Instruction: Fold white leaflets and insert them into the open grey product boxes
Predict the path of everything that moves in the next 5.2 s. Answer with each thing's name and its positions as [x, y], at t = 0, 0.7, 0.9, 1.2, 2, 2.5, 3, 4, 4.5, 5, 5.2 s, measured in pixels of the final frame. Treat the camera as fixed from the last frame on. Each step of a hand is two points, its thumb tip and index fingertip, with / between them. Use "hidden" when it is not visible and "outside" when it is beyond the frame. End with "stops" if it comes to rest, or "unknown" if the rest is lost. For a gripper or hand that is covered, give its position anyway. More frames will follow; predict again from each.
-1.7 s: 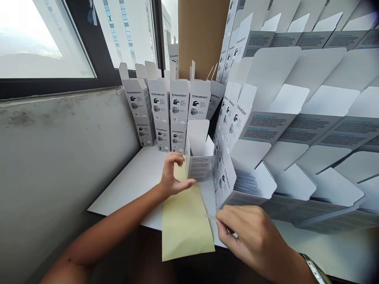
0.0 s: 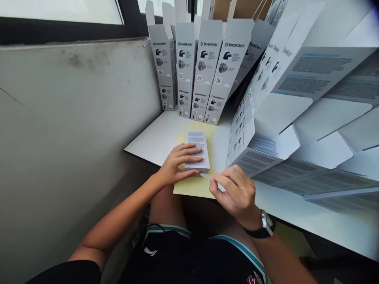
small clear sticker: [205, 176] [197, 169] [198, 169] [198, 170] hidden hidden hidden hidden hidden hidden hidden
right hand: [215, 176]/[213, 181] [202, 167]/[203, 173] [202, 167]/[204, 174] [202, 168]/[204, 174] [204, 174]/[193, 169] [209, 172]/[197, 169] [213, 173]/[199, 163] [210, 177]/[196, 168] [212, 180]/[198, 168] stops

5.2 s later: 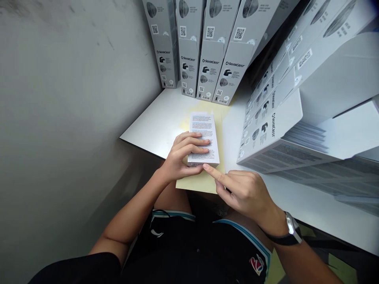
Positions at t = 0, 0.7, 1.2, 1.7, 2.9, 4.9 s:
open grey product box: [204, 139] [204, 140] [204, 140] [204, 140] [204, 143] outside
left hand: [209, 166]/[207, 153] [208, 172]/[209, 153] [207, 166]/[208, 153] [206, 166]/[208, 152] [204, 167]/[205, 155] [198, 279]/[166, 280]
right hand: [221, 177]/[205, 165] [221, 177]/[206, 165] [222, 178]/[208, 165] [223, 176]/[209, 164] [201, 164]/[201, 148] outside/[223, 280]

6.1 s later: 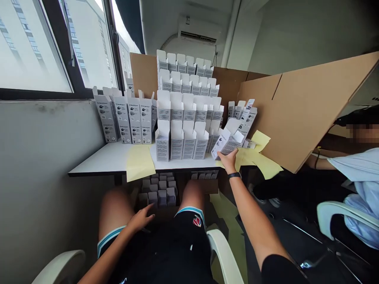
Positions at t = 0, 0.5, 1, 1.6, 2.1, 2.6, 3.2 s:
open grey product box: [227, 144] [212, 143] [212, 142] [213, 142] [217, 140] [222, 113] [218, 112]
left hand: [151, 217]/[152, 205] [153, 222]/[154, 215] [152, 211]/[155, 203] [153, 209]/[157, 202] [157, 148]/[153, 140] [149, 138]/[149, 138] [152, 143]/[152, 143]
right hand: [218, 152]/[231, 147] [207, 151]/[211, 148] [204, 153]/[217, 144] [208, 145]/[223, 136] [211, 148]/[227, 137] [217, 120]/[236, 112] [208, 121]/[226, 115]

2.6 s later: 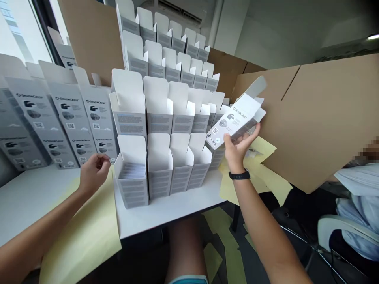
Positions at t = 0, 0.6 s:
open grey product box: [236, 122] [227, 120]
left hand: [108, 163]/[108, 161] [116, 169]/[116, 167]
right hand: [228, 135]/[260, 122] [211, 133]/[239, 124]

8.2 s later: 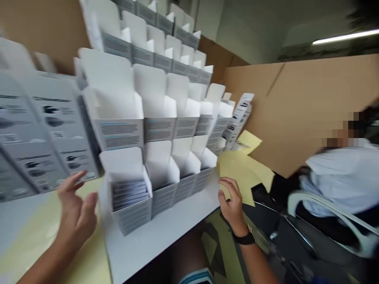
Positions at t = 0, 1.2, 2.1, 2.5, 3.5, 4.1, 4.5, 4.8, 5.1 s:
yellow sticker backing sheet: [236, 175] [249, 219] outside hidden hidden hidden hidden hidden hidden
left hand: [104, 190]/[89, 170] outside outside unknown
right hand: [226, 190]/[222, 181] [265, 252]/[250, 248] outside unknown

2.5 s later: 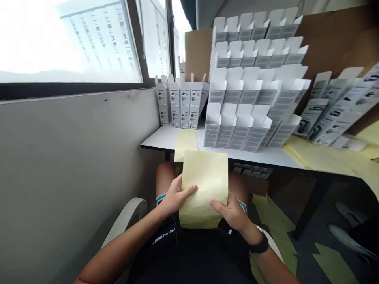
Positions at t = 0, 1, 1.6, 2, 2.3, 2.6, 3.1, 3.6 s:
yellow sticker backing sheet: [204, 188] [183, 210] [190, 204] [190, 204] [189, 204] [187, 205] [180, 205] [177, 202]
left hand: [197, 186]/[196, 175] [191, 207]/[189, 206] [192, 206]/[192, 208] [189, 204]/[190, 208] [188, 202]/[188, 205] [191, 206]/[189, 204] [184, 194]/[183, 192] [167, 189]/[169, 164]
right hand: [209, 198]/[201, 191] [194, 211]/[199, 226] [195, 211]/[203, 225] stops

